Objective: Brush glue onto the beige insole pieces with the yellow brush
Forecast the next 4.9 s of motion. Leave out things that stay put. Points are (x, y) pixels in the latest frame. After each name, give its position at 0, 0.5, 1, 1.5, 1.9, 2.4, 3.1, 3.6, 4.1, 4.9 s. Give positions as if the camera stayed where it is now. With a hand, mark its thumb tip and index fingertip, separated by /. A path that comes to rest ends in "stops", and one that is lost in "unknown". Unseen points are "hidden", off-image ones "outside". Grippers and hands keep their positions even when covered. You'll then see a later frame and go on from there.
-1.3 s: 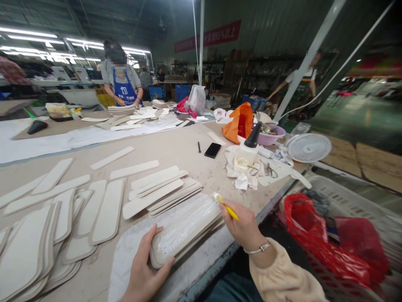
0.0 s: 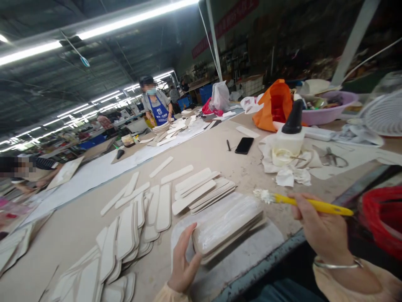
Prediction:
yellow glue brush: (301, 203) (314, 202) (306, 199) (296, 201) (268, 191) (259, 192) (253, 192) (227, 224) (264, 197) (271, 172)
beige rounded insole piece: (227, 222) (227, 222) (227, 222) (227, 222) (227, 222) (227, 222) (227, 222) (227, 222) (227, 222) (237, 227)
narrow off-white insole strip: (194, 196) (194, 196) (196, 194) (200, 201) (227, 223) (228, 221) (226, 222) (227, 225) (225, 223) (237, 226)
left hand: (199, 252)/(193, 227) (179, 204)/(176, 198) (180, 208)/(179, 205) (178, 216)/(179, 218) (201, 226)/(201, 232) (201, 229)/(201, 225) (201, 232)/(201, 228) (201, 230)/(200, 227) (200, 229)/(200, 227) (237, 231)/(237, 230)
right hand: (299, 198)/(291, 199) (308, 196)/(299, 194) (302, 195)/(294, 194) (286, 200)/(280, 194) (258, 197)/(265, 190) (248, 197)/(255, 191) (245, 198)/(248, 193) (228, 235)/(227, 230) (256, 204)/(258, 198) (258, 181)/(270, 174)

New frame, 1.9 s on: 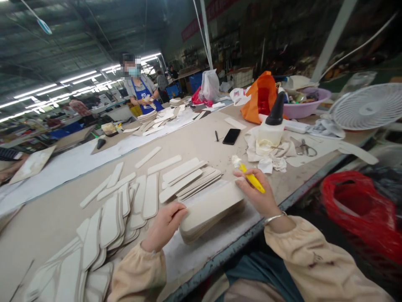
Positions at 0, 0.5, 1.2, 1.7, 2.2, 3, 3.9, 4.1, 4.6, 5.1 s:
yellow glue brush: (249, 175) (241, 177) (236, 178) (211, 207) (245, 182) (252, 157) (278, 160) (276, 160) (275, 161) (267, 165)
beige rounded insole piece: (212, 215) (212, 215) (212, 215) (212, 215) (212, 215) (220, 209) (268, 220) (268, 218) (269, 225) (264, 224)
narrow off-white insole strip: (211, 206) (213, 205) (212, 206) (211, 209) (209, 208) (219, 207) (265, 219) (265, 218) (266, 224) (262, 223)
left hand: (186, 210)/(186, 216) (187, 214)/(187, 210) (187, 216)/(188, 213) (187, 215)/(186, 212) (186, 214)/(186, 212) (219, 211)/(220, 211) (266, 229)/(278, 236) (272, 239)/(278, 244) (275, 252)/(280, 252) (266, 250)/(274, 252)
right hand: (239, 181)/(246, 175) (231, 182)/(238, 177) (229, 183)/(232, 178) (212, 216)/(211, 212) (238, 189)/(241, 184) (239, 165)/(251, 159) (267, 167)/(273, 160) (267, 166)/(273, 160) (264, 170)/(271, 163) (259, 176)/(266, 168)

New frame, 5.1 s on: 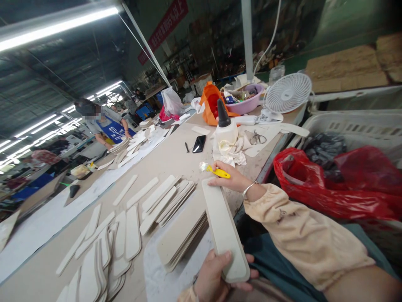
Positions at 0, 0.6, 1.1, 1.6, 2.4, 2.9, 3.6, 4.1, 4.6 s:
yellow glue brush: (215, 171) (218, 173) (220, 173) (222, 174) (209, 202) (221, 174) (203, 187) (195, 216) (174, 235)
beige rounded insole piece: (224, 228) (223, 225) (225, 227) (226, 227) (207, 266) (119, 249) (127, 238) stops
narrow off-white insole strip: (224, 227) (223, 224) (225, 225) (226, 226) (207, 262) (118, 248) (126, 237) stops
left hand: (231, 252)/(242, 250) (233, 257)/(240, 253) (234, 258)/(240, 253) (235, 258)/(241, 249) (189, 283)/(197, 278) (107, 243)/(112, 241) (173, 265)/(157, 239) (174, 262)/(157, 240) (174, 261)/(150, 241)
right hand: (211, 184)/(216, 174) (212, 184)/(218, 174) (212, 184)/(219, 175) (213, 183)/(220, 176) (201, 210)/(210, 204) (212, 177)/(220, 173) (205, 176)/(203, 186) (190, 216)/(189, 216) (169, 234)/(174, 238)

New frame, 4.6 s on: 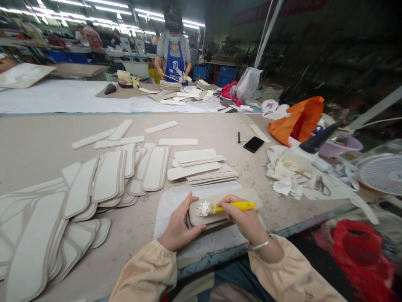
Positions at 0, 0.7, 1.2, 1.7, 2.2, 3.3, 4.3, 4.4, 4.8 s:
yellow glue brush: (226, 207) (252, 211) (286, 207) (236, 243) (223, 234) (229, 229) (261, 213) (276, 211) (262, 234)
right hand: (224, 204)/(221, 209) (246, 206)/(241, 210) (278, 202)/(275, 206) (236, 237)/(228, 232) (221, 230)/(214, 227) (228, 224)/(221, 228) (254, 212)/(249, 210) (270, 208)/(264, 206) (255, 230)/(251, 224)

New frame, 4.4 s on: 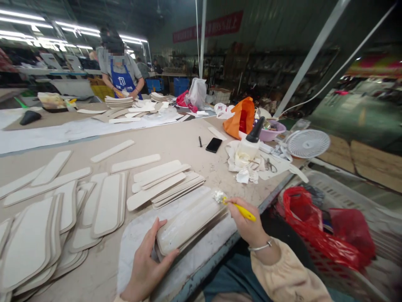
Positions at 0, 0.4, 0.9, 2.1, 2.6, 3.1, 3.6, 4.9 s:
yellow glue brush: (235, 206) (227, 236) (223, 220) (259, 211) (263, 208) (261, 202) (246, 192) (227, 192)
narrow off-white insole strip: (156, 190) (156, 190) (156, 190) (156, 190) (162, 187) (156, 181) (200, 217) (194, 217)
left hand: (174, 247)/(158, 220) (172, 248)/(157, 220) (171, 248)/(159, 222) (168, 255)/(158, 223) (152, 199)/(146, 194) (142, 191)/(139, 195) (183, 219)/(177, 230) (167, 227)/(166, 211)
right hand: (230, 206)/(225, 206) (222, 234)/(215, 229) (221, 222)/(214, 217) (250, 208)/(245, 205) (257, 206)/(252, 202) (255, 205)/(254, 197) (237, 195)/(242, 191) (219, 198)/(223, 196)

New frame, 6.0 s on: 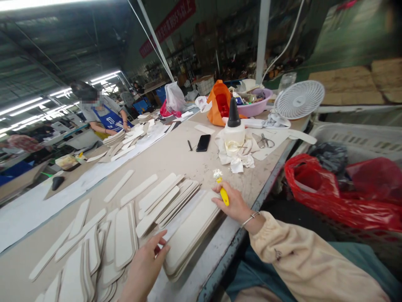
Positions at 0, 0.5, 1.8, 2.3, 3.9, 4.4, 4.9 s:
yellow glue brush: (222, 188) (223, 183) (252, 177) (251, 179) (223, 238) (239, 196) (231, 197)
beige rounded insole piece: (192, 232) (189, 230) (247, 228) (245, 230) outside (89, 280) (112, 240)
narrow off-white insole strip: (192, 230) (189, 229) (248, 227) (245, 230) outside (89, 279) (111, 239)
left hand: (165, 245)/(166, 234) (189, 222)/(187, 212) (253, 257)/(260, 256) (255, 258)/(255, 255) outside (87, 260)/(89, 261) (118, 225)/(116, 220)
right hand: (215, 199)/(218, 192) (211, 197)/(221, 188) (240, 182)/(249, 179) (237, 185)/(247, 182) (210, 258)/(224, 238) (224, 201)/(237, 193) (225, 198)/(226, 195)

